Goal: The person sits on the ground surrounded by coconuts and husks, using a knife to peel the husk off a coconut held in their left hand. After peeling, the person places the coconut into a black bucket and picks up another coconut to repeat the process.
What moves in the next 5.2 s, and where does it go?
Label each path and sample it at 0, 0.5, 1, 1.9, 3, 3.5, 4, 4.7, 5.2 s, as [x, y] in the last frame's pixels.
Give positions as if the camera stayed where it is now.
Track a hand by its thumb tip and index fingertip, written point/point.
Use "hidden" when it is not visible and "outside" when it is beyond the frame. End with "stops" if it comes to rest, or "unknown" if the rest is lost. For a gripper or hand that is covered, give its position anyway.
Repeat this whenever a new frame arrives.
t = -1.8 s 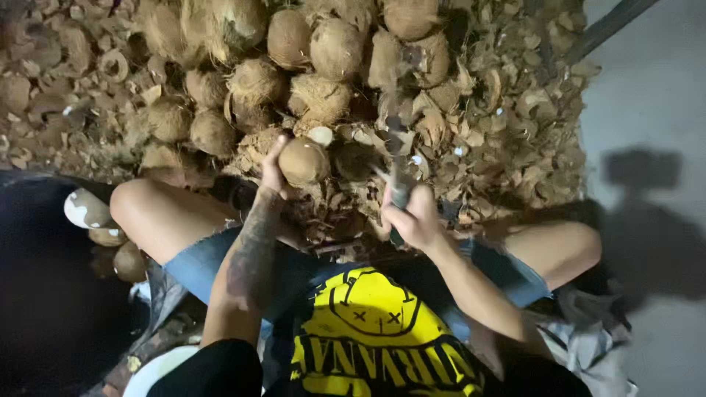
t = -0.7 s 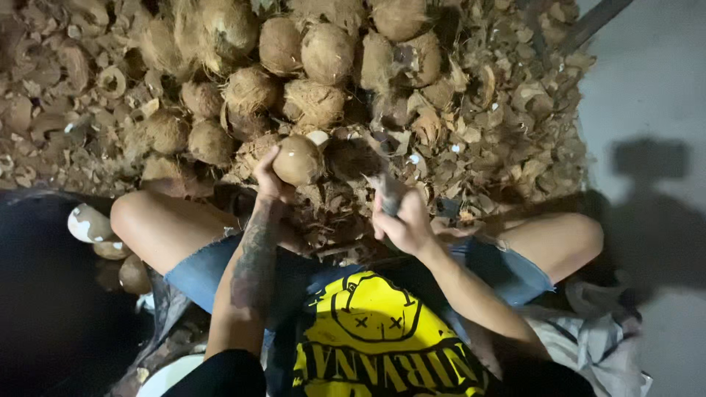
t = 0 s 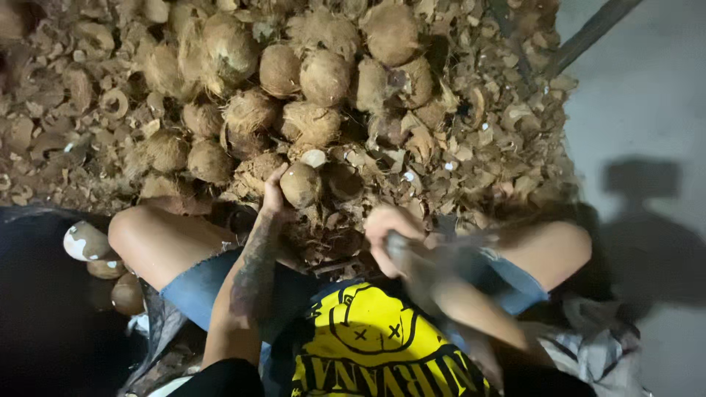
curved knife with black handle: [425, 259] [456, 251] [450, 229] [367, 203] [337, 201] [374, 209] [354, 227] [357, 209] [345, 219]
left hand: [288, 166]/[305, 171] [291, 160]/[304, 161] [290, 167]/[306, 171] [277, 168]/[297, 167] [281, 168]/[296, 166] [281, 166]/[298, 163] [278, 166]/[294, 160] [270, 172]/[287, 155] [288, 172]/[299, 167]
right hand: [367, 243]/[374, 244] [363, 238]/[371, 239] [371, 246]/[379, 258] [370, 251]/[374, 255] [350, 257]/[363, 263] [368, 246]/[373, 254] [358, 256]/[358, 253] [352, 247]/[354, 253] [352, 254]/[355, 242]

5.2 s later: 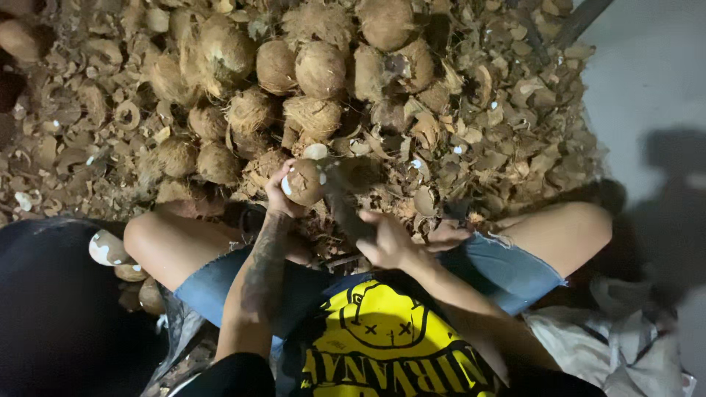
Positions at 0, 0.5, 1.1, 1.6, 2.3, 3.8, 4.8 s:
curved knife with black handle: [346, 212] [336, 203] [367, 208] [327, 209] [333, 207] [405, 158] hidden
small smooth brown coconut: [304, 182] [307, 185] [306, 177] [312, 182] [311, 180] [307, 183] [113, 325]
left hand: [288, 169]/[299, 163] [293, 167]/[308, 164] [283, 164]/[305, 162] [299, 165]/[314, 168] [292, 165]/[309, 166] [290, 159]/[309, 165] [66, 312]/[121, 310]
right hand: [355, 246]/[358, 234] [363, 243]/[367, 241] [368, 241]/[370, 243] [360, 247]/[364, 232] [357, 255]/[362, 247] [390, 171]/[403, 173] [166, 281]/[135, 293]

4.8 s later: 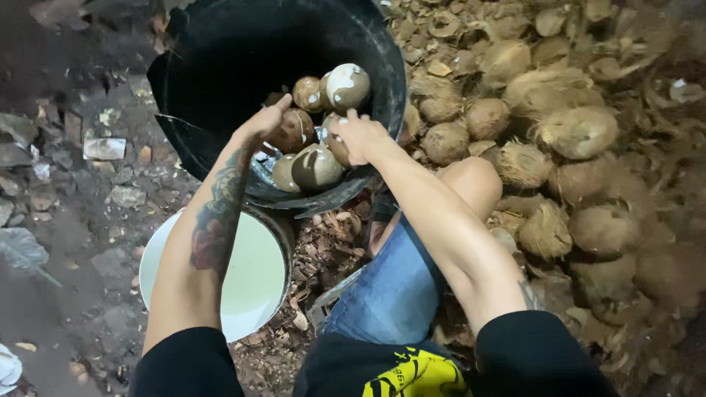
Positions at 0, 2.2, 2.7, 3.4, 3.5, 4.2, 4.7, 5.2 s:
curved knife with black handle: hidden outside outside outside outside outside [547, 367] [549, 335]
fibrous brown coconut: [445, 249] [445, 249] [445, 249] [435, 259] [437, 256] [433, 214] [440, 221] [445, 224]
left hand: [300, 89]/[300, 126] [501, 295]/[526, 306] [502, 300]/[510, 281] [519, 331]/[516, 309] [516, 326]/[515, 308] [510, 227]/[499, 237] [512, 230]/[497, 240] [524, 230]/[514, 241]
right hand: [351, 164]/[325, 137] outside outside outside outside outside [499, 376]/[497, 386] [502, 364]/[498, 369]

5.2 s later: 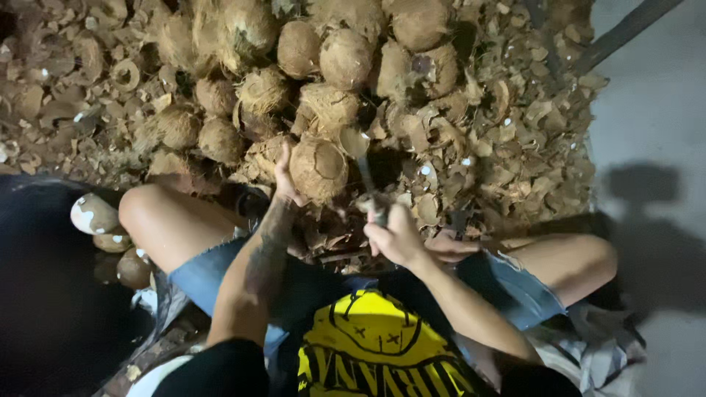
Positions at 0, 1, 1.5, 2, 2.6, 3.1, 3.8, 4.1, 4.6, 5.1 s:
curved knife with black handle: [368, 185] [356, 193] [353, 194] [402, 247] [349, 192] [371, 206] [385, 210] [484, 235] [366, 189] [386, 184]
fibrous brown coconut: [318, 170] [317, 175] [311, 165] [317, 172] [313, 166] [316, 167] [315, 165] [310, 170] [317, 157] [304, 166]
left hand: [288, 143]/[317, 144] [289, 149]/[305, 145] [288, 152]/[310, 148] [296, 152]/[313, 147] [302, 154]/[310, 149] [309, 157]/[312, 148] [286, 147]/[310, 147] [291, 151]/[318, 154] [297, 149]/[314, 144] [285, 135]/[306, 140]
right hand: [369, 241]/[370, 248] [358, 238]/[362, 246] [359, 232]/[366, 231] [367, 231]/[371, 239] [366, 235]/[367, 233] [375, 230]/[379, 243] [374, 240]/[380, 244] [394, 223]/[402, 206] [362, 250]/[366, 253] [383, 228]/[385, 233]

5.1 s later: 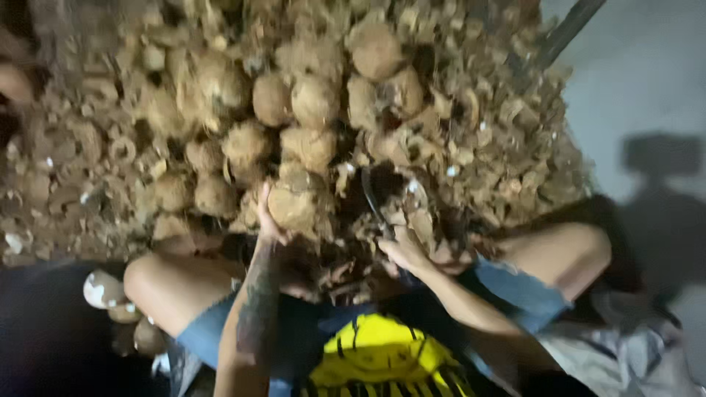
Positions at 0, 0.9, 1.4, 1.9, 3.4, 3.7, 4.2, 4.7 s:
curved knife with black handle: [375, 207] [382, 235] [432, 270] [476, 289] [349, 229] [335, 221] [374, 250] [458, 298]
fibrous brown coconut: [296, 202] [304, 199] [301, 203] [300, 208] [304, 199] [299, 188] [300, 189] [301, 194]
left hand: [273, 177]/[295, 177] [279, 186]/[304, 184] [273, 191]/[293, 181] [273, 193]/[296, 186] [277, 184]/[297, 178] [270, 182]/[290, 174] [272, 184]/[294, 176] [277, 179]/[298, 177]
right hand: [378, 250]/[381, 254] [367, 250]/[369, 250] [378, 257]/[384, 262] [374, 262]/[390, 227] [360, 273]/[371, 281] [335, 276]/[343, 284] [348, 270]/[345, 269] [363, 258]/[370, 266]

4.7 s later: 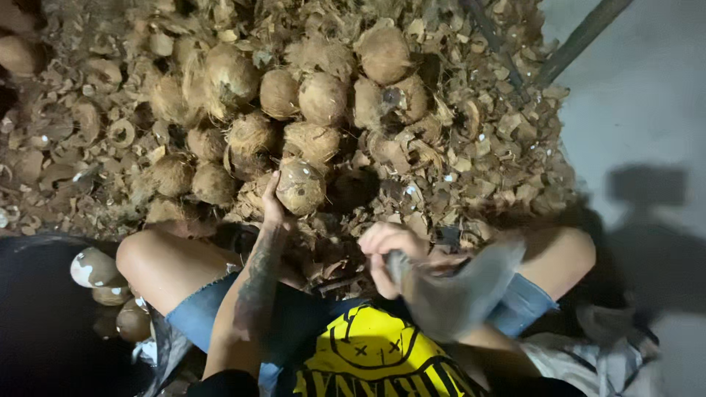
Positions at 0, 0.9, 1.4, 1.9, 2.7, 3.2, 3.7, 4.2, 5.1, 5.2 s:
curved knife with black handle: [452, 292] [379, 202] [355, 209] [407, 273] [367, 211] [345, 220] [484, 237] [441, 189] [360, 220] [373, 205]
fibrous brown coconut: [300, 187] [297, 187] [295, 183] [311, 197] [312, 198] [308, 198] [302, 195] [302, 193] [307, 193] [307, 201]
left hand: [277, 171]/[297, 171] [265, 173]/[284, 168] [262, 176]/[285, 167] [296, 173]/[316, 175] [295, 180]/[313, 176] [294, 189]/[309, 181] [288, 180]/[303, 180] [281, 179]/[298, 182] [282, 182]/[303, 178] [282, 184]/[305, 181]
right hand: [361, 250]/[367, 258] [370, 249]/[374, 268] [353, 262]/[356, 272] [373, 259]/[381, 256] [366, 261]/[370, 281] [358, 272]/[366, 278] [389, 232]/[399, 236] [384, 237]/[391, 248] [362, 262]/[364, 268] [369, 247]/[373, 261]

